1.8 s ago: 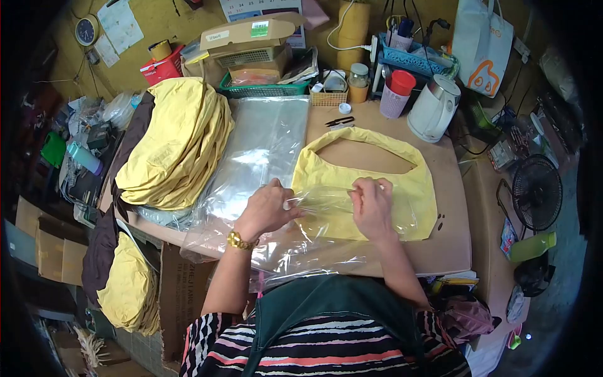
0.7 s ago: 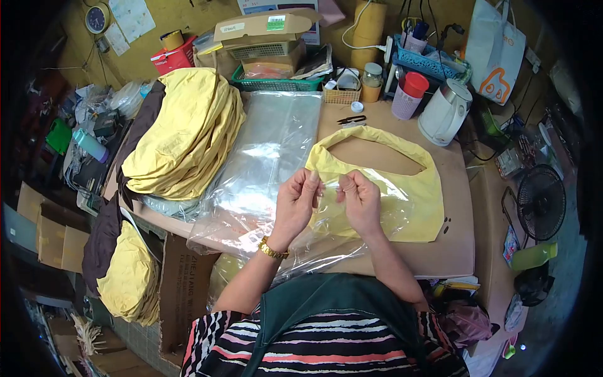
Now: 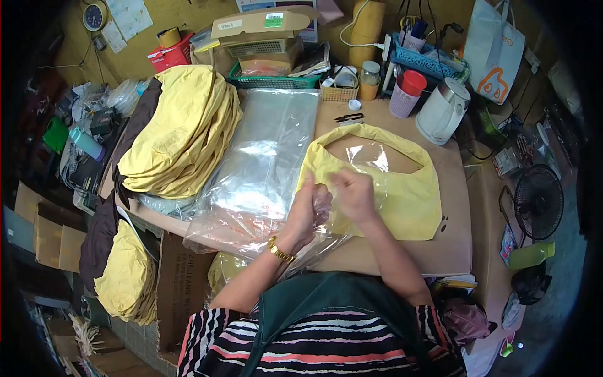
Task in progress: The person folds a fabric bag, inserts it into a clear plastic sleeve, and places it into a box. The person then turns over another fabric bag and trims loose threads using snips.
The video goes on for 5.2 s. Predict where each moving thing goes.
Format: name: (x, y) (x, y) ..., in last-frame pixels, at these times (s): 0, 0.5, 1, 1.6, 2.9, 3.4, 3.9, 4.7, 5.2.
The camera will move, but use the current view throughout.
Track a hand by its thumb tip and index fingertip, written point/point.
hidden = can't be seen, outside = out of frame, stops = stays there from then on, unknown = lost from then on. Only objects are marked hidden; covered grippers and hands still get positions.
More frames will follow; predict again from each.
clear plastic sleeve: (330, 215) (318, 218) (290, 217) (289, 224) (350, 224) (329, 210) (347, 216) (353, 207) (356, 202)
left hand: (308, 179)/(320, 197) (318, 179)/(316, 187) (277, 149)/(279, 173) (334, 166)/(327, 173) (289, 192)/(294, 193) (259, 135)/(272, 143) (285, 178)/(284, 192) (282, 199)/(288, 199) (287, 193)/(290, 197)
right hand: (324, 182)/(339, 195) (336, 179)/(336, 183) (319, 225)/(325, 224) (327, 201)/(332, 179) (460, 214)/(452, 216) (416, 220)/(409, 227) (441, 184)/(430, 194) (432, 204)/(422, 203) (453, 193)/(442, 197)

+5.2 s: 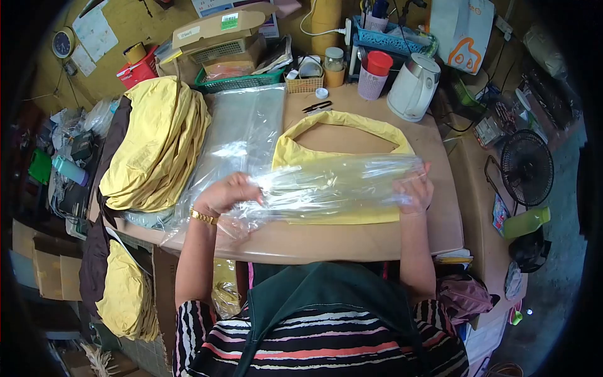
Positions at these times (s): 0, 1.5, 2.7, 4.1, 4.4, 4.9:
yellow fabric bag: (344, 173) (346, 191) (356, 204) (346, 183) (354, 163) (330, 183)
clear plastic sleeve: (325, 190) (352, 153) (245, 161) (326, 182) (331, 174) (331, 187)
left hand: (254, 191)/(259, 195) (344, 209)/(324, 177) (201, 194)/(199, 176) (346, 255)/(361, 214) (366, 241)/(380, 212) (361, 142)/(353, 138)
right hand: (430, 169)/(418, 174) (387, 246)/(386, 221) (352, 191)/(349, 184) (357, 153)/(355, 140) (319, 198)/(316, 171) (296, 207)/(294, 167)

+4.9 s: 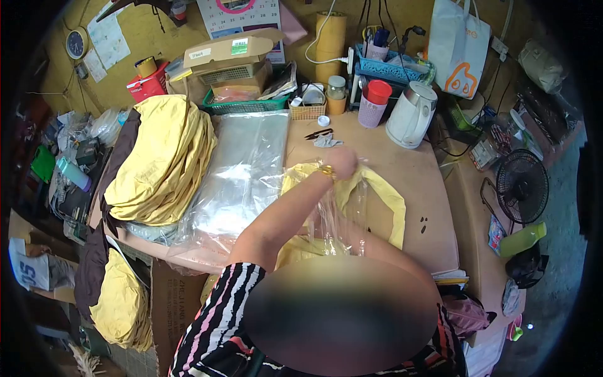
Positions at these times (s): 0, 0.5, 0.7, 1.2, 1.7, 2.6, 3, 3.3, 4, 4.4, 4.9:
yellow fabric bag: (330, 207) (354, 194) (391, 196) (378, 184) (359, 221) (346, 211) (264, 194) (259, 195) (263, 187) (262, 212) (264, 218)
clear plastic sleeve: (330, 212) (373, 204) (399, 211) (383, 226) (379, 239) (355, 224) (278, 198) (271, 199) (282, 182) (313, 211) (303, 212)
left hand: (360, 169)/(352, 166) (461, 282)/(470, 273) (387, 244)/(387, 209) (346, 262)/(351, 257) (317, 252)/(323, 250) (290, 191)/(302, 192) (214, 227)/(223, 221) (215, 232)/(221, 226) (230, 231)/(234, 228) (208, 269)/(206, 268) (266, 193)/(254, 172)
right hand: (296, 229)/(296, 192) (344, 176)/(357, 153) (344, 213)/(347, 183) (321, 180)/(333, 160) (339, 217)/(341, 189) (361, 261)/(354, 231) (346, 257)/(335, 224) (324, 205)/(319, 200) (345, 170)/(346, 165) (425, 227)/(426, 220) (365, 177)/(383, 166)

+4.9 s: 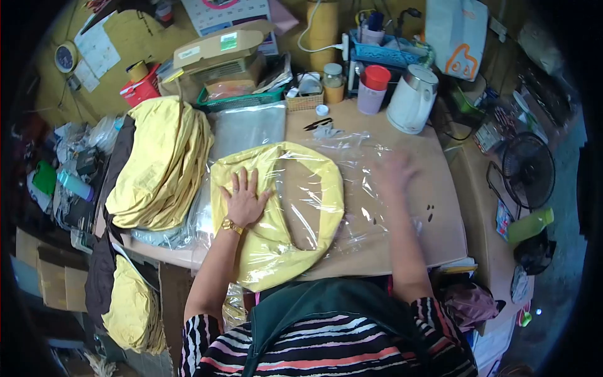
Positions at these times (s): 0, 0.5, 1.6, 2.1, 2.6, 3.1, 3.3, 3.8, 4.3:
yellow fabric bag: (267, 215) (279, 195) (273, 213) (260, 208) (264, 222) (262, 228) (261, 230) (260, 232) (266, 236)
clear plastic sleeve: (306, 205) (310, 179) (300, 208) (302, 210) (288, 212) (287, 211) (287, 208) (289, 202) (293, 224)
left hand: (267, 189)/(253, 169) (226, 137)/(224, 142) (283, 225)/(267, 183) (312, 224)/(303, 174) (196, 189)/(188, 170) (191, 153)/(180, 139) (163, 149)/(161, 139) (178, 115)/(164, 109) (328, 162)/(325, 114)
right hand: (368, 166)/(386, 154) (405, 125)/(408, 126) (390, 195)/(398, 183) (369, 184)/(366, 175) (400, 176)/(396, 173) (427, 187)/(426, 179) (412, 174)/(418, 170) (437, 157)/(439, 154) (337, 154)/(338, 143)

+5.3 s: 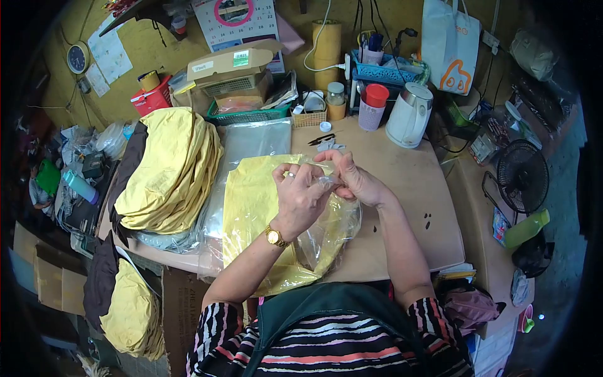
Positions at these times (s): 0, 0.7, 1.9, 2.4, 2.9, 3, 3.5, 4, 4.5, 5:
yellow fabric bag: (273, 219) (270, 216) (267, 213) (268, 216) (271, 217) (271, 217) (272, 216) (322, 140) (372, 203) (371, 202)
clear plastic sleeve: (301, 226) (301, 217) (285, 215) (282, 218) (285, 219) (285, 219) (289, 218) (310, 124) (336, 204) (333, 203)
left hand: (329, 186)/(331, 183) (320, 204)/(314, 204) (325, 190)/(324, 190) (330, 205)/(328, 202) (335, 211)/(334, 198) (337, 213)/(339, 201) (325, 200)/(322, 189) (237, 30)/(235, 11) (252, 183)/(252, 184) (248, 195)/(253, 207)
right hand: (347, 151)/(319, 165) (357, 159)/(358, 144) (343, 191)/(346, 186) (335, 198)/(335, 189) (346, 206)/(344, 209) (347, 203)/(344, 207) (349, 189)/(350, 191) (380, 195)/(348, 186) (389, 165)/(392, 153) (357, 172)/(365, 155)

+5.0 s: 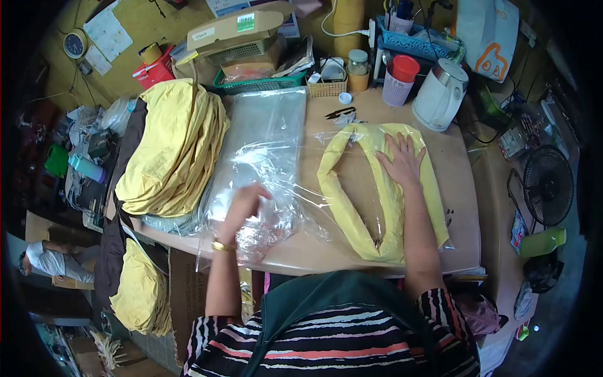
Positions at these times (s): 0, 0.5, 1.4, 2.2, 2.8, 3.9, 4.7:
yellow fabric bag: (391, 191) (390, 188) (378, 193) (358, 195) (206, 282) (232, 285) (232, 285)
clear plastic sleeve: (349, 193) (347, 195) (342, 194) (311, 208) (209, 298) (225, 298) (225, 298)
left hand: (253, 179)/(259, 192) (270, 202)/(270, 204) (296, 173)/(284, 155) (224, 198)/(222, 189) (218, 329)/(216, 329) (137, 255)/(123, 257) (141, 166)/(140, 168)
right hand: (379, 154)/(389, 136) (380, 151)/(392, 134) (355, 160)/(358, 138) (411, 176)/(417, 155) (201, 272)/(196, 273) (339, 143)/(333, 134) (342, 106)/(338, 104)

